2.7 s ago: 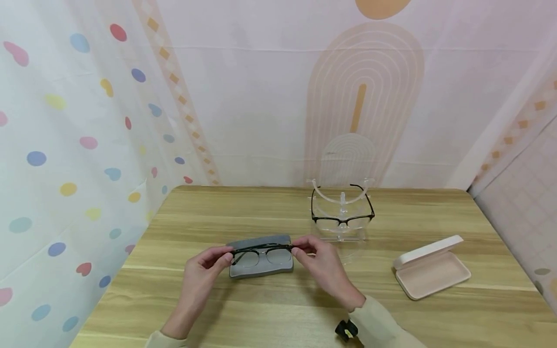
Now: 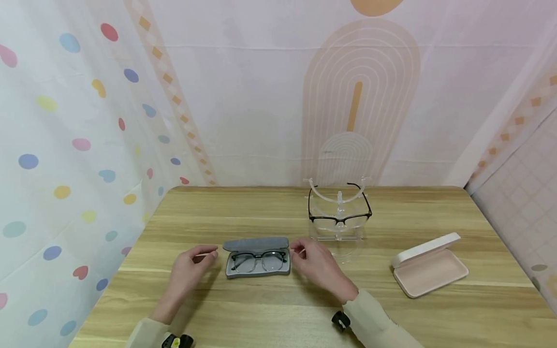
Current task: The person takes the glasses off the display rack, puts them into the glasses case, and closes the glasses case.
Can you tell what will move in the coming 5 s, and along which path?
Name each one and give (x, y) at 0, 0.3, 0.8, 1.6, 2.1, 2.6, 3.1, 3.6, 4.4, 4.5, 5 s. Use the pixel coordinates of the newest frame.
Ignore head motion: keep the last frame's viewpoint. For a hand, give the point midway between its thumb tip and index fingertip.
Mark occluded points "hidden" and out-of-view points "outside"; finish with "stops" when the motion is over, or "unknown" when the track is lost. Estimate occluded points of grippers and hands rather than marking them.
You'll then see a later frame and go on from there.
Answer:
left hand: (207, 248) (211, 237) (220, 237) (221, 248) (220, 256) (221, 257) (222, 257) (222, 260) (227, 237) (229, 236) (245, 234)
right hand: (278, 250) (270, 240) (265, 237) (265, 247) (266, 254) (266, 257) (266, 258) (265, 262) (286, 247) (292, 246) (325, 240)

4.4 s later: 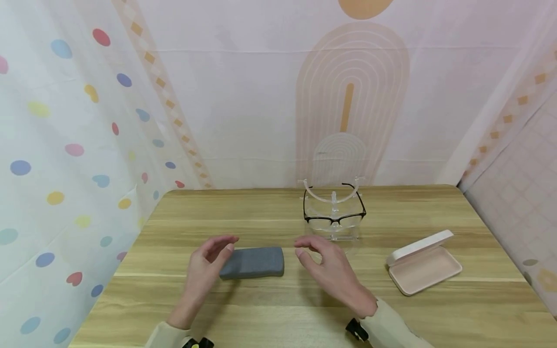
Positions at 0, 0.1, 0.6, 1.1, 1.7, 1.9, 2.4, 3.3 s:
left hand: (222, 239) (225, 238) (240, 236) (258, 230) (275, 219) (280, 216) (285, 212) unknown
right hand: (282, 248) (287, 247) (320, 240) (348, 223) (357, 212) (357, 208) (354, 203) unknown

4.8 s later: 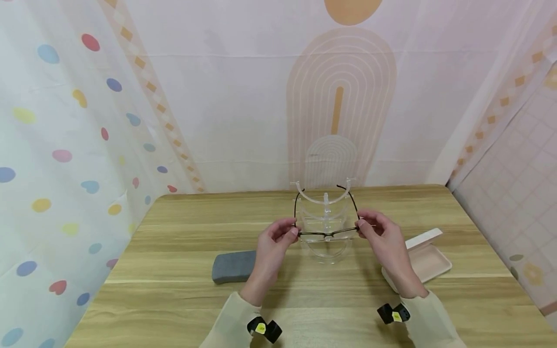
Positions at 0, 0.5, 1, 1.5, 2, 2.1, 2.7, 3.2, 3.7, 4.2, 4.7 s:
black half-rim glasses: (328, 235) (328, 242) (329, 252) (330, 260) (330, 265) (330, 266) (331, 267) (329, 260) (327, 252) (323, 248) hidden
left hand: (284, 225) (285, 232) (284, 241) (284, 246) (286, 251) (286, 253) (287, 258) (284, 253) (282, 247) (279, 242) unknown
right hand: (345, 217) (345, 225) (345, 234) (348, 245) (350, 251) (350, 251) (350, 254) (349, 247) (346, 237) (343, 234) unknown

